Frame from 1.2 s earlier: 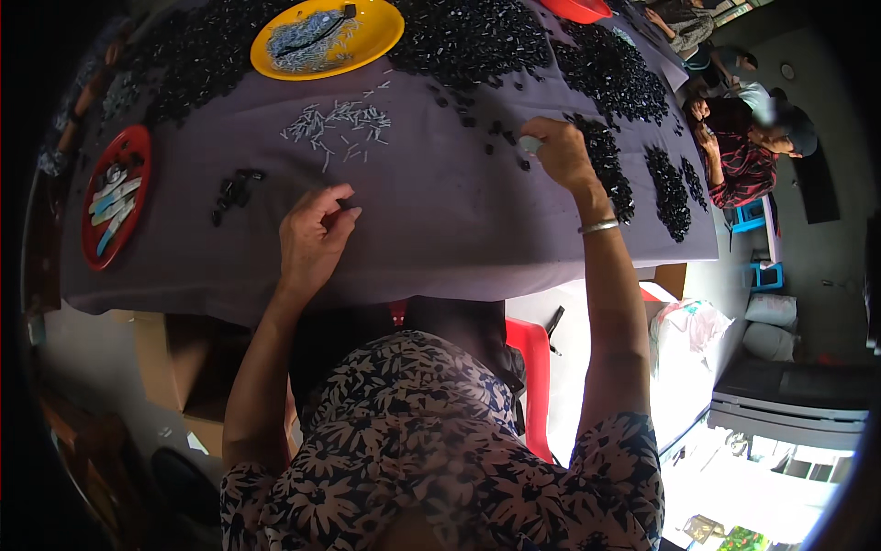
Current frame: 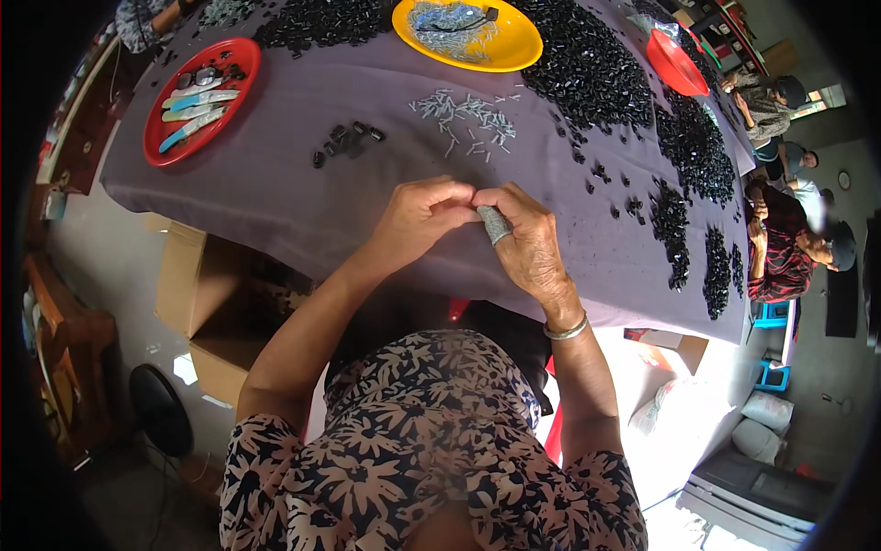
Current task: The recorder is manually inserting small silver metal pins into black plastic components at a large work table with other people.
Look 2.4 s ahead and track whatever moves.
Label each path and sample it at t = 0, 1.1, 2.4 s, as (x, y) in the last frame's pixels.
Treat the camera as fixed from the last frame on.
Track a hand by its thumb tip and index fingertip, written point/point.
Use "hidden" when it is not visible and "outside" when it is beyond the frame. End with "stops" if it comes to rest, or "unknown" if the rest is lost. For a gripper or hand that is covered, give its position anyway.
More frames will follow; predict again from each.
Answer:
right hand: (488, 212)/(480, 199) (509, 189)/(513, 189) (518, 212)/(520, 204)

